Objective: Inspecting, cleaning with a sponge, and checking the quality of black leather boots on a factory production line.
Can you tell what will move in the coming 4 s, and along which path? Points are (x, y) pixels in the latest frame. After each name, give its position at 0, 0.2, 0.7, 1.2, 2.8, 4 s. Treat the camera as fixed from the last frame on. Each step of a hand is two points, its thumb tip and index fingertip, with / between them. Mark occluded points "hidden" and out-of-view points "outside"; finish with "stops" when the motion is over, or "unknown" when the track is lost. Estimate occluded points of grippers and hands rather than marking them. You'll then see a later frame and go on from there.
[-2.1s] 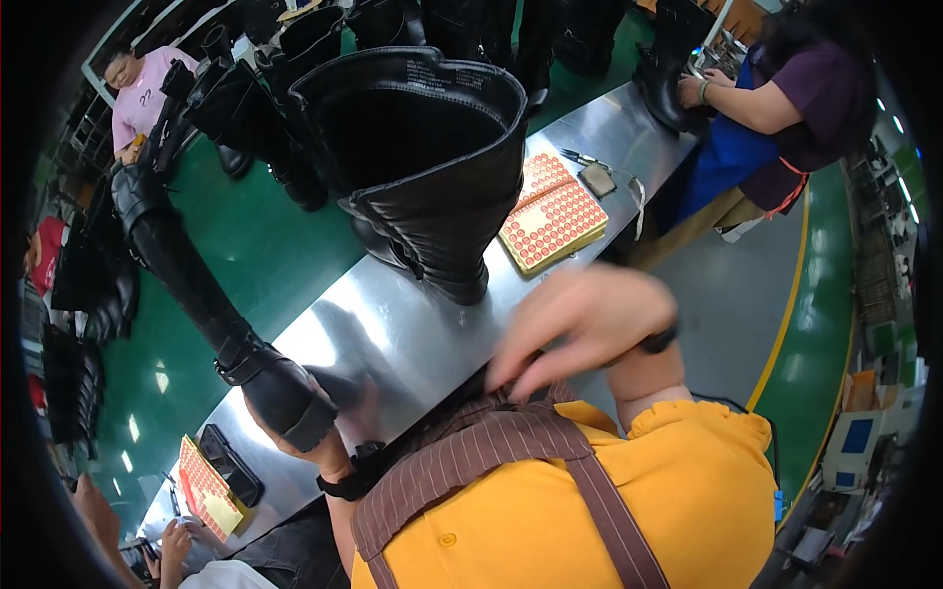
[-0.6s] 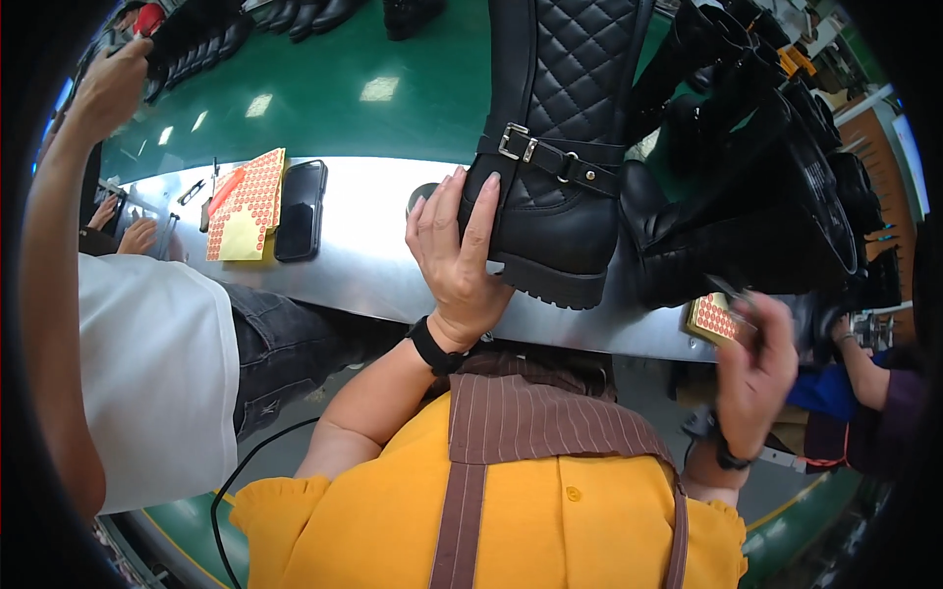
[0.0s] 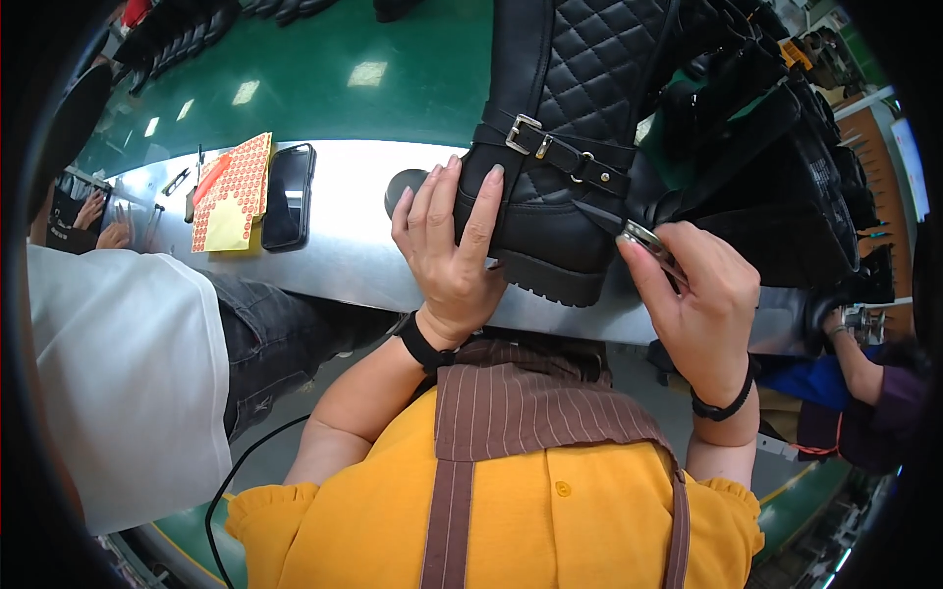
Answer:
black quilted leather boot: (560, 133) (563, 134) (481, 122) (496, 120) (426, 118) (426, 118)
black quilted leather boot: (759, 199) (759, 199) (759, 199) (759, 199) (682, 240) (684, 200)
small metal thread snips: (631, 233) (664, 230) hidden hidden (770, 273) (770, 273)
left hand: (518, 230)/(494, 170) (515, 230)/(499, 172) (483, 191)/(431, 150) (447, 232)/(420, 184) (604, 223)/(592, 216) (571, 243)/(547, 198)
right hand: (634, 251)/(666, 251) (653, 251)/(684, 256) (855, 325)/(854, 322) (745, 277)/(764, 253) (694, 306)/(710, 304) (655, 239)/(671, 234)

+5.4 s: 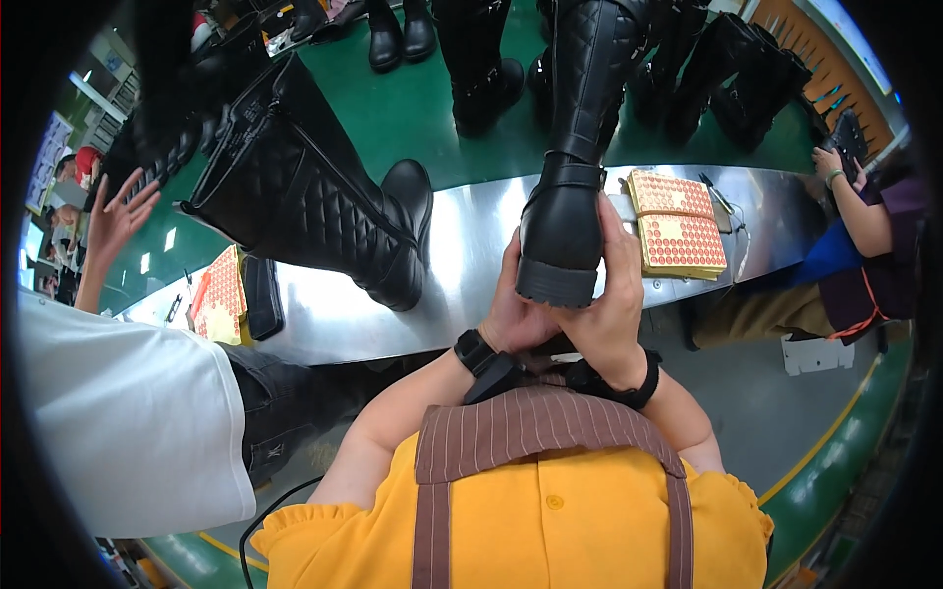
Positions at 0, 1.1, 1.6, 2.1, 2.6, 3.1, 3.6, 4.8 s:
black quilted leather boot: (317, 199) (317, 199) (317, 199) (317, 199) (317, 199) (311, 207) (394, 187) (427, 261)
black quilted leather boot: (578, 147) (521, 140) (544, 169) (565, 123) (590, 116) (610, 148) (626, 188) (605, 259)
left hand: (510, 235)/(571, 231) (509, 235)/(556, 234) (510, 240)/(558, 243) (497, 234)/(555, 234) (492, 212)/(542, 218) (399, 278)/(368, 261) (443, 217)/(464, 203) (493, 246)/(490, 224)
right hand: (538, 282)/(604, 198) (516, 296)/(551, 153) (546, 209)/(572, 164) (556, 184)/(574, 155) (541, 241)/(563, 167) (559, 262)/(574, 209) (602, 215)/(573, 204) (536, 256)/(557, 203)

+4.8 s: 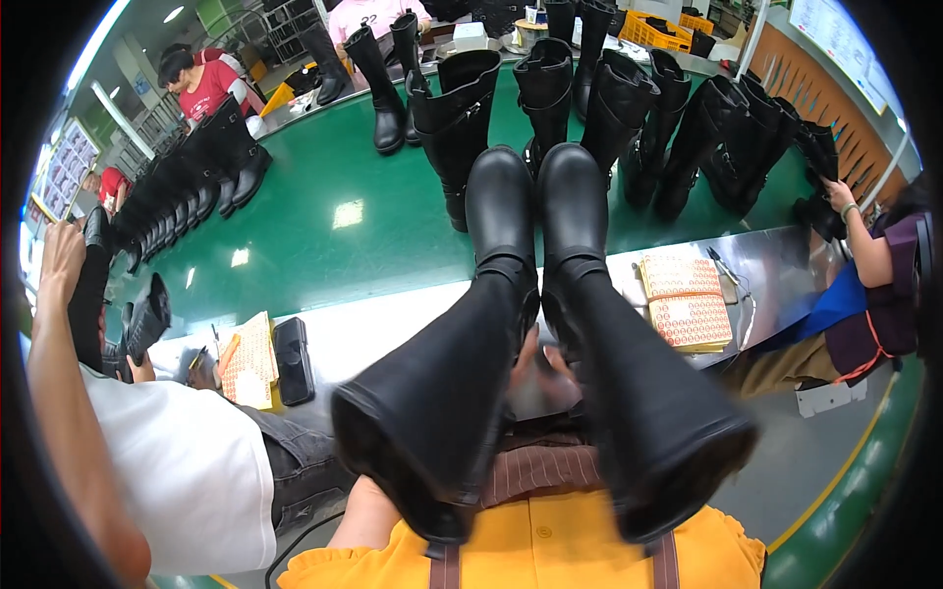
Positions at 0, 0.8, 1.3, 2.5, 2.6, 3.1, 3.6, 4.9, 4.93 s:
black quilted leather boot: (457, 353) (606, 300) (444, 235) (452, 211) (454, 209) (473, 218) (469, 216) (456, 289) (464, 295)
black quilted leather boot: (619, 346) (726, 204) (610, 222) (578, 200) (580, 199) (595, 216) (550, 205) (623, 227) (620, 222)
left hand: (517, 337)/(513, 314) (469, 310)/(520, 304) (413, 335)/(455, 308) (429, 335)/(455, 308) (427, 336)/(457, 309) (454, 320)/(494, 289) (449, 310)/(501, 292) (400, 354)/(391, 339) (407, 354)/(383, 342)
right hand: (555, 345)/(576, 295) (634, 342)/(591, 335) (650, 324)/(613, 306) (621, 327)/(595, 311) (618, 330)/(597, 312) (569, 350)/(571, 300) (585, 318)/(562, 319) (658, 330)/(636, 309) (658, 328)/(638, 308)

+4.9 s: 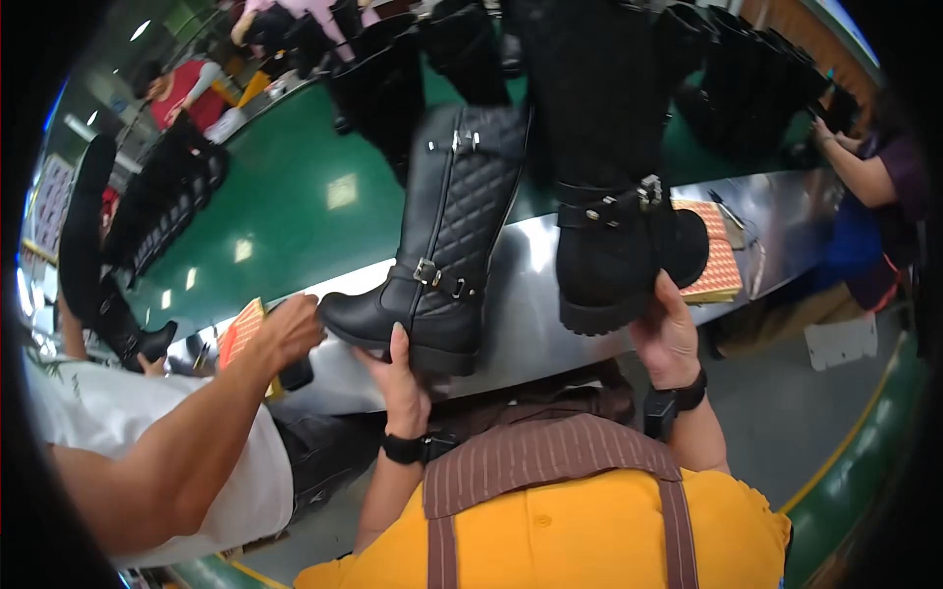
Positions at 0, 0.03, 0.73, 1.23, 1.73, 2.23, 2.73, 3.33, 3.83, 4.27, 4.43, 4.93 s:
black quilted leather boot: (439, 250) (448, 256) (424, 300) (424, 300) (424, 300) (424, 300) (424, 300) (452, 301) (457, 303) (459, 289) (487, 265) (483, 167)
black quilted leather boot: (611, 169) (607, 164) (550, 203) (535, 219) (533, 232) (540, 242) (628, 221) (660, 238) (695, 236) (691, 235) (675, 240) (592, 164)
left hand: (387, 325)/(379, 310) (394, 324)/(371, 314) (551, 225)/(515, 188) (521, 227)/(508, 204) (511, 242)/(507, 218) (520, 245)/(509, 221) (364, 322)/(336, 328) (403, 340)/(375, 329) (397, 340)/(389, 323) (396, 337)/(407, 319) (420, 315)/(451, 292) (451, 301)/(494, 288)
right hand: (658, 279)/(633, 257) (658, 276)/(635, 256) (643, 291)/(639, 261) (644, 292)/(634, 268) (650, 301)/(645, 270) (657, 296)/(642, 273) (694, 288)/(661, 272) (713, 305)/(676, 282) (726, 321)/(693, 294) (720, 318)/(684, 288) (692, 306)/(647, 283) (630, 301)/(575, 288)

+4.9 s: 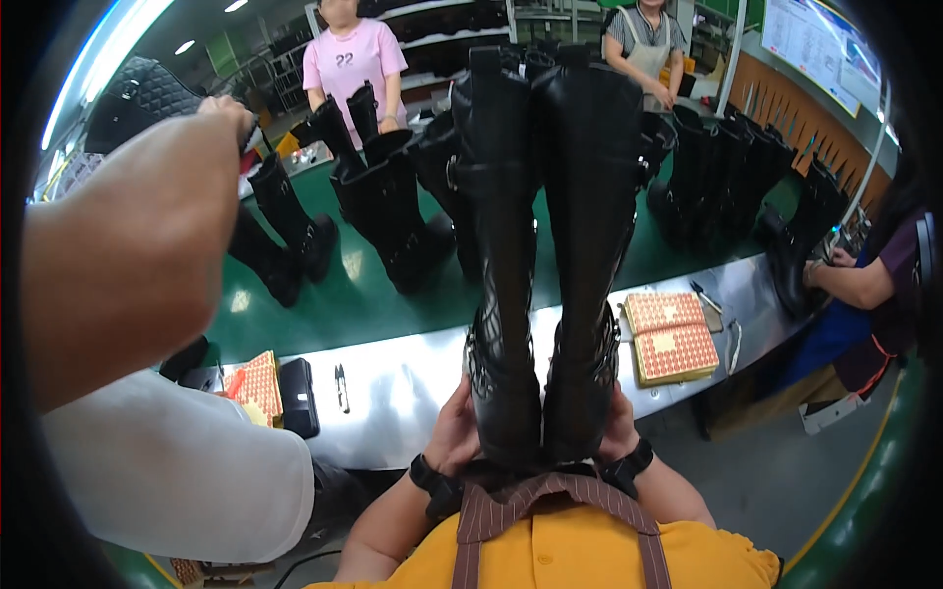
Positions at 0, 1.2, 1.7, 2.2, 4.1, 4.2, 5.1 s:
black quilted leather boot: (501, 265) (562, 312) (560, 270) hidden hidden hidden hidden
black quilted leather boot: (586, 265) (626, 344) (616, 309) hidden hidden hidden hidden
black quilted leather boot: (390, 214) (390, 214) (390, 214) (390, 214) (408, 199) (407, 200) (394, 220)
left hand: (461, 376)/(499, 367) (527, 367)/(550, 363) (513, 343)/(536, 341) (441, 320)/(468, 315) (446, 269)/(429, 264) (444, 269)/(428, 264) (450, 296)/(413, 275)
right hand: (615, 379)/(567, 370) (652, 308)/(613, 144) (664, 215)/(655, 176) unknown

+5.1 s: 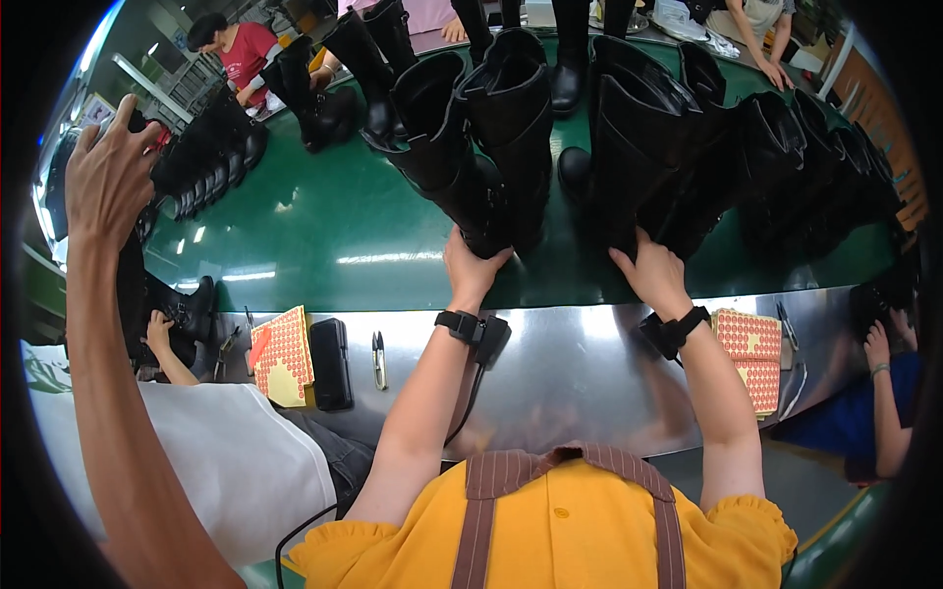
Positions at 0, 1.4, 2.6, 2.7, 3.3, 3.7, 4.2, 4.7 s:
black quilted leather boot: (445, 159) (384, 174) hidden hidden hidden hidden hidden hidden
black quilted leather boot: (514, 140) (491, 136) outside (552, 564) (509, 467) (490, 456) (526, 425) (458, 334)
black quilted leather boot: (634, 144) (619, 140) (742, 380) stops
left hand: (509, 252)/(466, 220) (520, 159)/(495, 153) (558, 451)/(504, 426) (559, 464)/(542, 441) (441, 577)/(461, 568) (433, 574)/(443, 544) (453, 482)/(435, 497) (503, 390)/(499, 378)
right hand: (615, 253)/(637, 231) (598, 182)/(615, 181) (616, 408)/(622, 364) (598, 385)/(615, 328) (559, 304)/(574, 346) (553, 292)/(574, 334) (556, 307)/(558, 337) (541, 384)/(551, 375)

